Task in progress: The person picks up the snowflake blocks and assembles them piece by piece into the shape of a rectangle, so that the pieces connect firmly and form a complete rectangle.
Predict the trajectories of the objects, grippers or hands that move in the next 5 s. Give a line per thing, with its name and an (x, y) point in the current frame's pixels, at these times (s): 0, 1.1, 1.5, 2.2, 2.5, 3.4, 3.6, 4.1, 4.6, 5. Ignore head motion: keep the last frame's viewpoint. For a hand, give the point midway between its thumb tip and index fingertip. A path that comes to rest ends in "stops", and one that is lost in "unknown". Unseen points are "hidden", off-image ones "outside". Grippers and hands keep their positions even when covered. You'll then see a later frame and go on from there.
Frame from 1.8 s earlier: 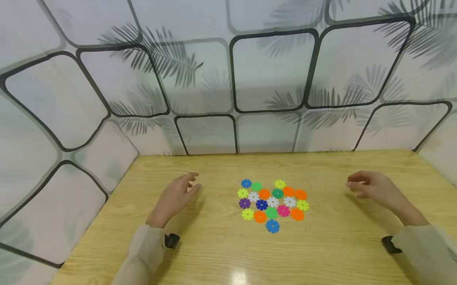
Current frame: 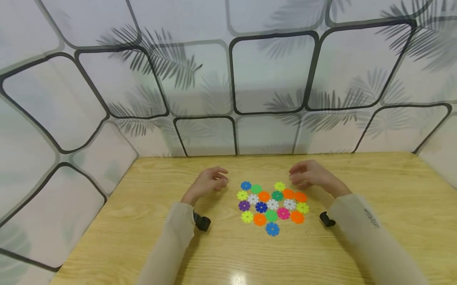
left hand: (227, 177) (236, 177) (242, 177) (248, 185) (246, 184) (242, 183) (242, 185) (245, 188) stops
right hand: (289, 175) (279, 179) (279, 179) (278, 179) (278, 179) (276, 185) (276, 187) (277, 186) (276, 177) (273, 178)

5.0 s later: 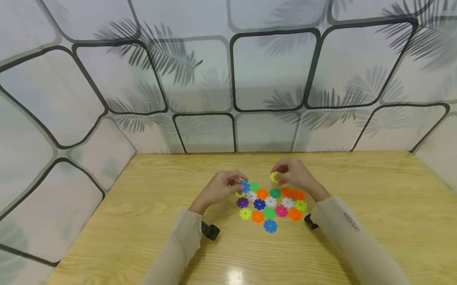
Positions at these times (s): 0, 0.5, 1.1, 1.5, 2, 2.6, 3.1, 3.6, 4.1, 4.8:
blue snowflake block: (244, 187) (246, 190) (252, 191) (255, 191) (254, 191) (255, 193) (254, 190) (252, 191) (253, 194) (252, 199)
yellow snowflake block: (275, 177) (273, 186) (270, 191) (266, 191) (265, 190) (263, 191) (263, 191) (261, 192) (260, 194) (259, 196)
left hand: (246, 184) (248, 187) (252, 190) (253, 189) (253, 188) (254, 188) (253, 187) (252, 189) (253, 191) (256, 190)
right hand: (272, 175) (271, 184) (269, 189) (264, 190) (263, 189) (263, 189) (263, 190) (262, 193) stops

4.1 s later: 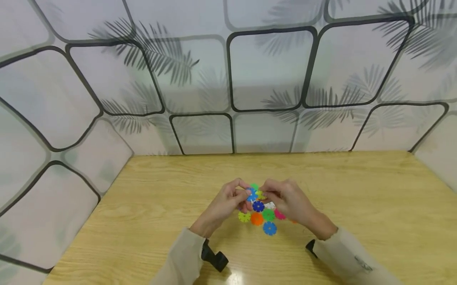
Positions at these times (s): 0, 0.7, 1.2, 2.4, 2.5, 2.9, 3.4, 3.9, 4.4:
blue snowflake block: (251, 195) (250, 200) (247, 193) (237, 186) stops
yellow snowflake block: (259, 195) (258, 197) (259, 194) (250, 186) stops
left hand: (251, 191) (255, 191) (255, 194) (248, 185) stops
right hand: (261, 195) (260, 197) (262, 188) (293, 180) (295, 180) (298, 183) (299, 186) (296, 191) (296, 192)

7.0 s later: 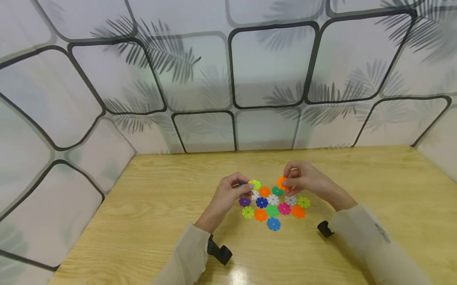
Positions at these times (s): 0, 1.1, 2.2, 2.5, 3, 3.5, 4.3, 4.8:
orange snowflake block: (283, 183) (275, 186) (270, 188) (269, 188) (269, 188) (268, 188) (265, 183) (266, 184)
right hand: (284, 181) (278, 184) (269, 185) (268, 185) (267, 186) (267, 186) (281, 172) (283, 173)

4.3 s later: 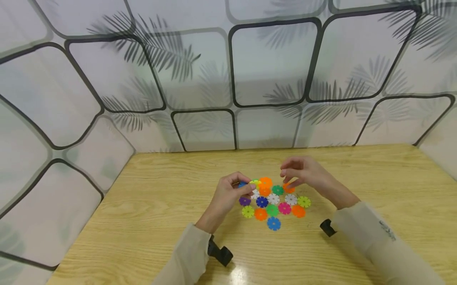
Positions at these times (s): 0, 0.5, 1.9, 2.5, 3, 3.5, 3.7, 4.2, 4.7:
right hand: (281, 171) (284, 172) (288, 181) (285, 186) (286, 187) (288, 182) (285, 181) (282, 180) (281, 183)

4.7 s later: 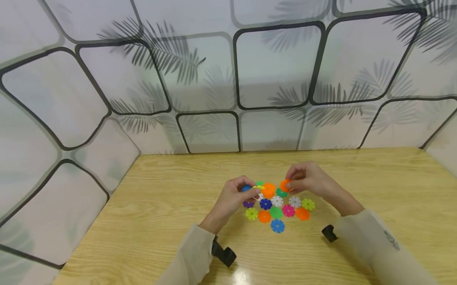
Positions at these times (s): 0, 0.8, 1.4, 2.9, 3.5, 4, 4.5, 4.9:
orange snowflake block: (286, 186) (279, 187) (278, 187) (278, 188) (276, 189) (278, 189) (276, 181) (270, 193)
right hand: (285, 185) (278, 186) (276, 187) (276, 189) (275, 190) (276, 189) (284, 182) (298, 192)

